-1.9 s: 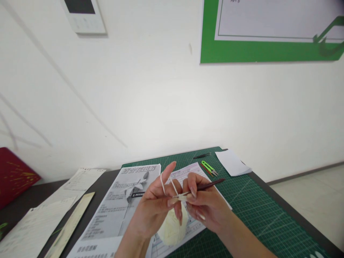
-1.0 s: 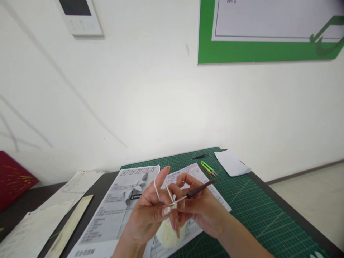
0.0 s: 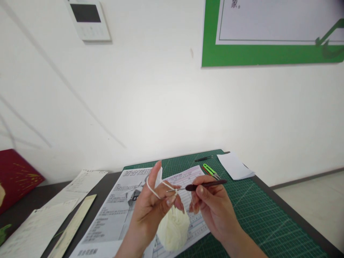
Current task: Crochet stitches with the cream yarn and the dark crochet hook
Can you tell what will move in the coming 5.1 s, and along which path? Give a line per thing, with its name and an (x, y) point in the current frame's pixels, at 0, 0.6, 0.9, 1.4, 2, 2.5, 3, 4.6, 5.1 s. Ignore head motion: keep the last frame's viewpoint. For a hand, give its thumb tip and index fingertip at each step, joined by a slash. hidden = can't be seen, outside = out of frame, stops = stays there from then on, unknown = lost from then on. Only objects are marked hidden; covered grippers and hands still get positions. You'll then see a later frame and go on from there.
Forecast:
dark crochet hook: (197, 187) (199, 204) (194, 196) (192, 207) (187, 202) (192, 201) (202, 200) hidden hidden
cream yarn crochet piece: (175, 193) (175, 195) (178, 198) (177, 191) (172, 208) (172, 220) (172, 224) (172, 210) (172, 205)
left hand: (170, 195)/(159, 162) (168, 196)/(149, 161) (170, 201)/(148, 160) (172, 193)/(144, 161) (164, 209)/(159, 162) (161, 222)/(151, 165) (164, 223)/(154, 166) (162, 209)/(142, 164) (164, 206)/(145, 161)
right hand: (197, 187)/(195, 183) (194, 207)/(190, 199) (196, 195)/(191, 190) (192, 217)/(186, 203) (194, 206)/(188, 199) (205, 190)/(199, 193) (213, 193)/(207, 199) unknown

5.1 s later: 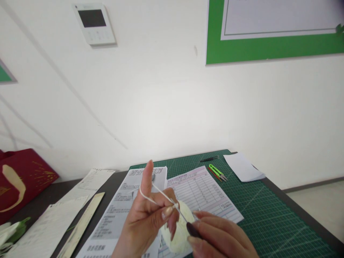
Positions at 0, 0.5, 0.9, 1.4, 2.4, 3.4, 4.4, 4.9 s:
dark crochet hook: hidden hidden (225, 215) (205, 191) (205, 212) (214, 209) (204, 217) (211, 211)
cream yarn crochet piece: (176, 206) (176, 209) (178, 214) (181, 203) (181, 206) (173, 214) (187, 203) (179, 208)
left hand: (167, 208)/(148, 161) (167, 207)/(152, 161) (168, 212)/(158, 163) (175, 205)/(164, 164) (177, 207)/(173, 163) (166, 212)/(172, 167) (185, 203)/(180, 168) (174, 209)/(184, 170)

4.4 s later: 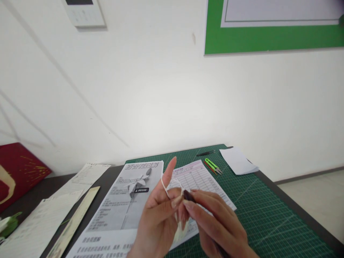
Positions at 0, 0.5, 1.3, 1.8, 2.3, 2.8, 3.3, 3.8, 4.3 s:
dark crochet hook: (198, 209) (206, 202) (208, 201) (210, 202) (210, 200) (210, 199) (209, 197) (207, 195) (198, 187)
cream yarn crochet piece: (181, 196) (173, 200) (169, 207) (169, 210) (170, 212) (170, 213) (171, 213) (168, 213) (177, 206)
left hand: (180, 195)/(175, 161) (168, 202)/(179, 163) (160, 211)/(176, 167) (162, 210)/(178, 168) (162, 212)/(181, 170) (164, 216)/(179, 170) (165, 217)/(179, 169) (159, 215)/(179, 174) (173, 211)/(179, 167)
right hand: (197, 220)/(189, 207) (209, 206)/(203, 201) (213, 202)/(209, 203) (214, 203)/(210, 206) (215, 201)/(212, 205) (215, 201)/(211, 204) (214, 199)/(210, 200) (215, 195)/(212, 197) (202, 182)/(197, 181)

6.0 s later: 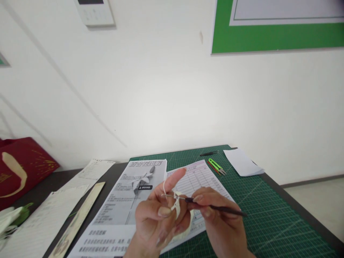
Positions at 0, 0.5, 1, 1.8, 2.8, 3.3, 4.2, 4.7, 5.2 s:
dark crochet hook: (201, 204) (201, 204) (208, 204) (215, 208) hidden hidden (227, 206) (214, 195) (203, 186)
cream yarn crochet piece: (176, 205) (177, 223) (176, 226) (176, 224) (180, 211) (184, 201) (182, 203) (180, 209) (187, 197)
left hand: (170, 212)/(186, 171) (166, 228)/(195, 193) (167, 229)/(196, 194) (168, 227)/(196, 193) (173, 216)/(190, 177) (180, 205)/(178, 171) (175, 208)/(183, 180) (175, 209)/(178, 192) (189, 199)/(193, 181)
right hand: (204, 211)/(201, 204) (212, 197)/(204, 202) (222, 197)/(213, 207) (225, 209)/(214, 215) unknown

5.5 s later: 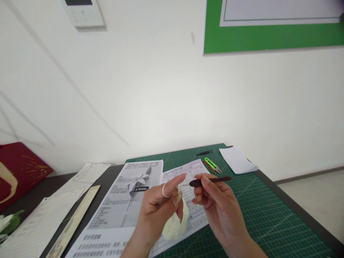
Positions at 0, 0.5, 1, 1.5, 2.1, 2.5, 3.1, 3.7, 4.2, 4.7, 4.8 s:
dark crochet hook: (202, 182) (201, 204) (202, 209) (197, 205) (205, 198) (204, 198) (198, 185) (205, 207) (198, 199) (204, 194) (203, 194)
cream yarn crochet piece: (180, 194) (175, 191) (179, 191) (171, 201) (167, 202) (166, 204) (176, 197) (182, 192) (173, 199) (167, 202) (165, 203)
left hand: (181, 196)/(184, 177) (172, 193)/(172, 161) (178, 189)/(166, 159) (165, 203)/(176, 165) (161, 209)/(176, 167) (158, 210)/(175, 169) (179, 205)/(180, 176) (182, 191)/(177, 164) (169, 203)/(182, 169) (161, 210)/(179, 173) (160, 212)/(179, 174)
right hand: (203, 179)/(198, 178) (195, 206)/(192, 198) (195, 207)/(191, 196) (196, 209)/(194, 203) (207, 202)/(206, 193) (208, 202)/(206, 200) (201, 181)/(197, 179) (196, 204)/(193, 193) (199, 202)/(197, 197) (206, 197)/(203, 190) (206, 196)/(203, 191)

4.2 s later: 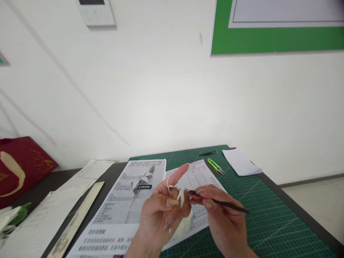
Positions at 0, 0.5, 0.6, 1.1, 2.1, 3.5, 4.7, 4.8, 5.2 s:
dark crochet hook: (205, 198) (211, 193) (210, 193) (208, 194) (200, 188) (200, 185) (201, 199) (203, 200) (206, 200)
cream yarn crochet piece: (181, 196) (174, 199) (173, 201) (169, 207) (188, 200) (185, 193) (182, 211) (183, 213) (182, 217)
left hand: (176, 200)/(188, 167) (169, 207)/(187, 172) (168, 208)/(186, 172) (163, 210)/(184, 178) (188, 206)/(197, 183) (184, 196)/(188, 171) (172, 212)/(187, 172) (173, 213)/(189, 174) (174, 217)/(192, 177)
right hand: (206, 201)/(204, 195) (213, 196)/(210, 190) (212, 195)/(210, 190) (215, 194)/(212, 193) (203, 179)/(199, 183) (204, 180)/(199, 179) (211, 195)/(204, 195) (213, 194)/(206, 197) (218, 192)/(210, 198)

